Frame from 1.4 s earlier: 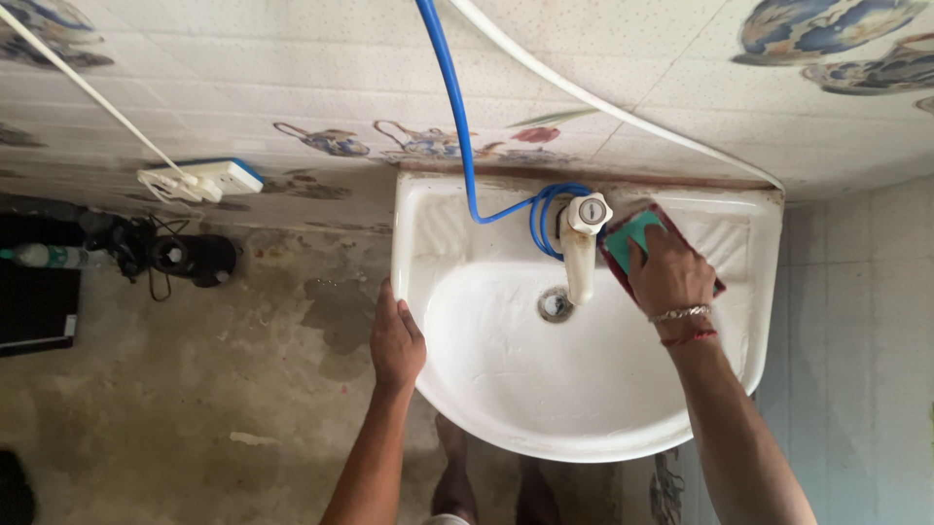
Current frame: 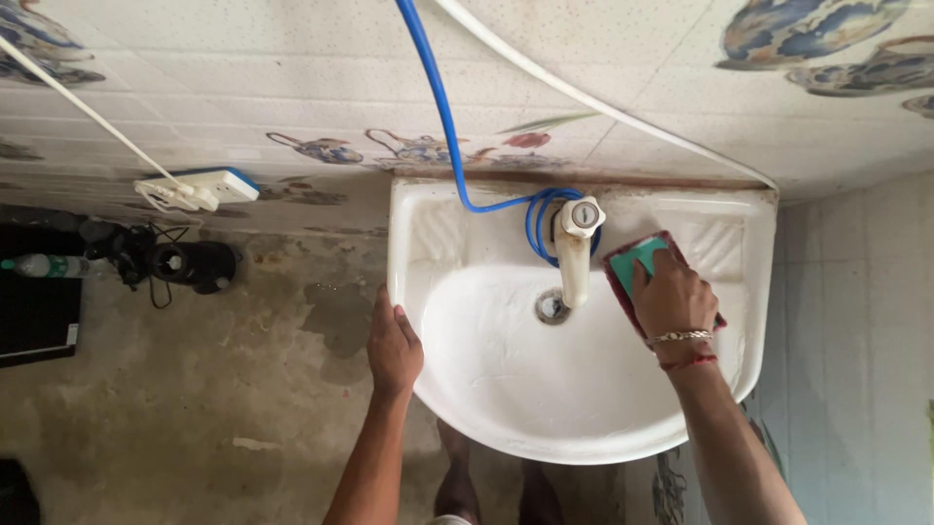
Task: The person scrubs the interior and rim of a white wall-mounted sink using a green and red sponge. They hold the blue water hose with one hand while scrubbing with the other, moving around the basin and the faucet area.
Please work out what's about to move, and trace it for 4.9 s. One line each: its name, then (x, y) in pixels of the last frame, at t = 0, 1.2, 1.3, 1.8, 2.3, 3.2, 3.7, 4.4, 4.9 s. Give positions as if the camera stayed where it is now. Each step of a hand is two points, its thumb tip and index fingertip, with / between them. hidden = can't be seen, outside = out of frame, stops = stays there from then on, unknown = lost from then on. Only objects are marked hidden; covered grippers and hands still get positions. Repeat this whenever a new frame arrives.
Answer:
green and red scrub pad: (661, 286) (664, 301) (663, 286) (714, 265) (669, 297) (501, 248) (450, 253) (452, 233) (453, 277)
right hand: (635, 265)/(655, 269) (653, 279)/(671, 284) (650, 263)/(667, 268) (711, 232)/(729, 240) (664, 272)/(681, 274) (490, 221)/(510, 224) (428, 235)/(446, 232) (425, 234)/(439, 225) (423, 272)/(436, 262)

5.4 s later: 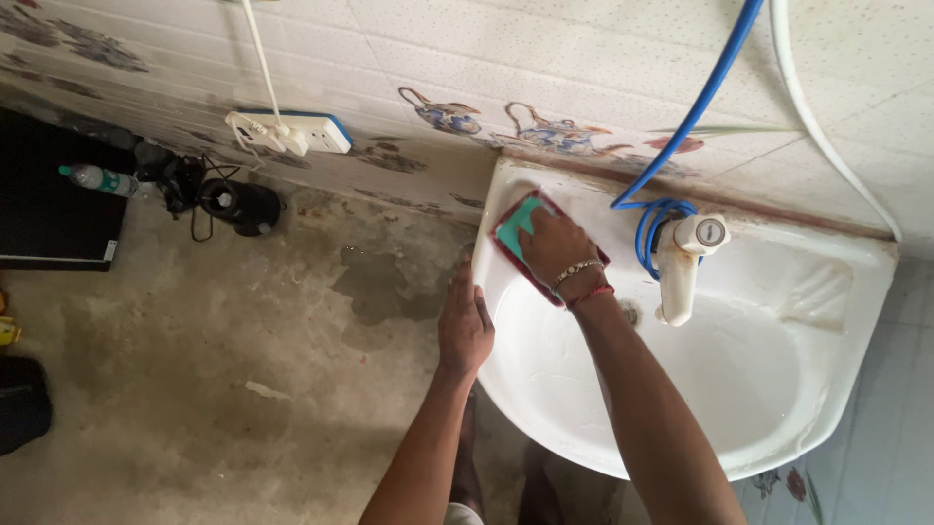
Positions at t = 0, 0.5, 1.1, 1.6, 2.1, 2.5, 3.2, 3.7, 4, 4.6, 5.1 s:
green and red scrub pad: (547, 245) (532, 276) (536, 229) (575, 241) (570, 289) (533, 247) (529, 293) (532, 301) (562, 362) (527, 315) (540, 372)
right hand: (520, 227)/(534, 228) (505, 263)/(522, 264) (515, 207)/(532, 211) (565, 213)/(579, 221) (557, 265)/(573, 270) (519, 225)/(536, 231) (517, 273)/(533, 274) (507, 301)/(521, 297) (547, 373)/(553, 361) (524, 309)/(530, 299) (531, 359)/(540, 358)

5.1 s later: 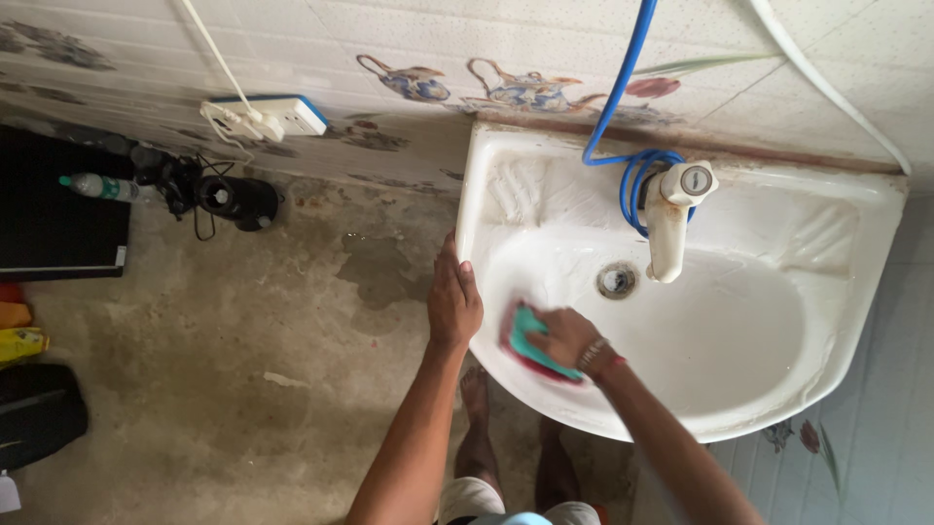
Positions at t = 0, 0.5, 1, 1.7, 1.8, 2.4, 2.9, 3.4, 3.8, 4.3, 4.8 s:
green and red scrub pad: (541, 346) (638, 357) (536, 327) (641, 368) (597, 358) (559, 366) (533, 340) (546, 354) (656, 359) (541, 285) (637, 273)
right hand: (531, 334)/(540, 332) (617, 363)/(631, 349) (524, 305)/(539, 317) (617, 376)/(633, 361) (574, 360)/(588, 349) (537, 360)/(556, 361) (518, 326)/(533, 336) (527, 342)/(541, 342) (623, 366)/(634, 353) (547, 256)/(548, 279) (671, 275)/(662, 267)

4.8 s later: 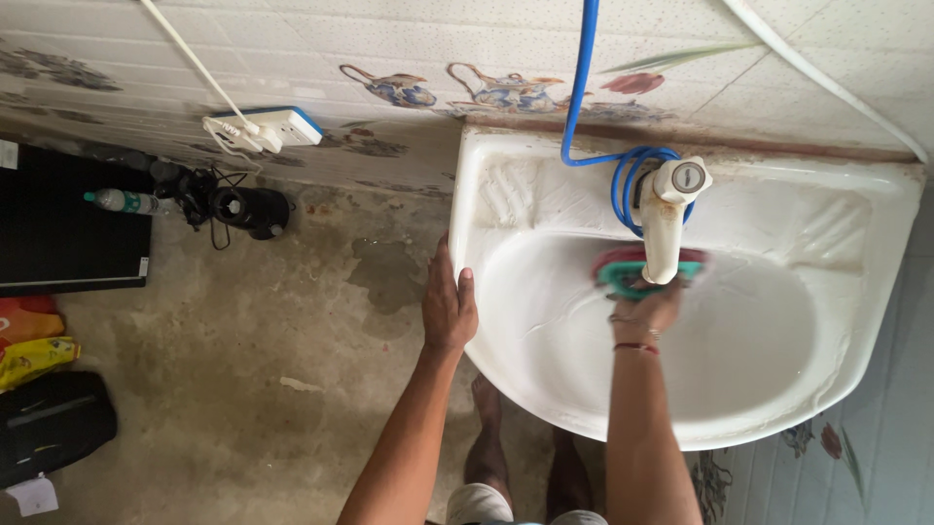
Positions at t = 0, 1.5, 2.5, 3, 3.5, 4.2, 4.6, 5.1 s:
green and red scrub pad: (644, 273) (602, 257) (582, 290) (641, 353) (673, 288) (539, 308) (563, 355) (675, 344)
right hand: (678, 274)/(669, 266) (641, 259)/(632, 254) (571, 277)/(588, 277) (618, 357)/(625, 341) (640, 295)/(651, 284) (532, 291)/(546, 284) (547, 346)/(550, 331) (645, 358)/(652, 354)

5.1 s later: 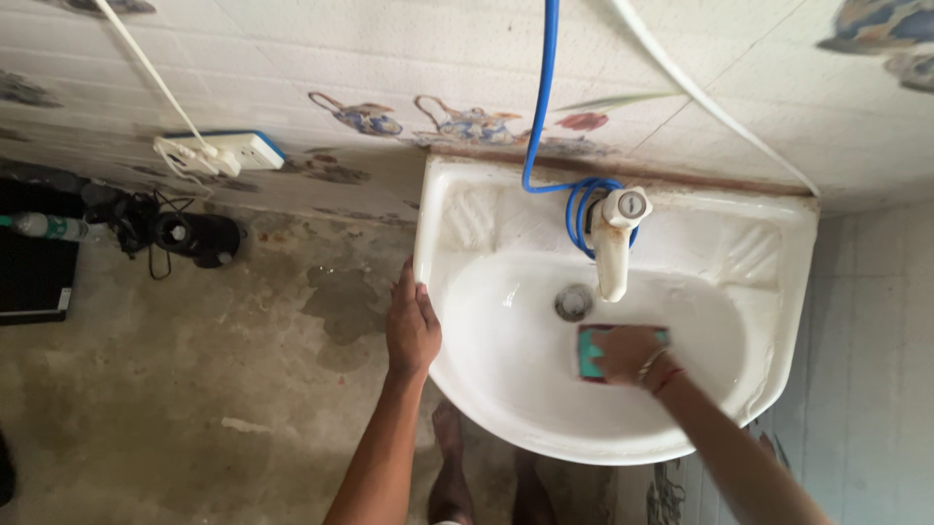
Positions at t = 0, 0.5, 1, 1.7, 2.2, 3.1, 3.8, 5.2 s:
green and red scrub pad: (620, 354) (485, 327) (647, 357) (498, 347) (646, 355) (511, 380) (495, 333) (604, 356)
right hand: (595, 369)/(600, 365) (479, 320)/(488, 310) (619, 374)/(628, 365) (486, 330)/(500, 339) (613, 368)/(624, 362) (486, 377)/(498, 370) (487, 309)/(503, 315) (573, 352)/(585, 353)

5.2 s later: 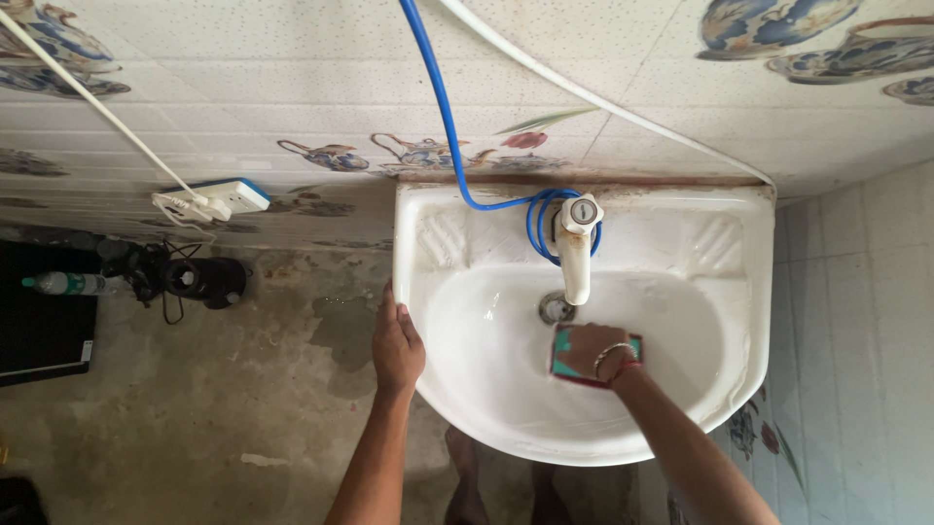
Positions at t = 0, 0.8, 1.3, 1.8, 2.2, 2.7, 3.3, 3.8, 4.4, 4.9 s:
green and red scrub pad: (594, 356) (565, 342) (552, 357) (569, 319) (572, 385) (574, 375) (579, 377) (532, 324) (641, 359) (478, 334)
right hand: (563, 354)/(576, 354) (543, 322)/(557, 324) (529, 346)/(543, 345) (543, 312)/(559, 309) (545, 385)/(559, 377) (548, 383)/(565, 374) (548, 364)/(565, 364) (508, 333)/(521, 334) (605, 377)/(618, 363) (467, 305)/(483, 319)

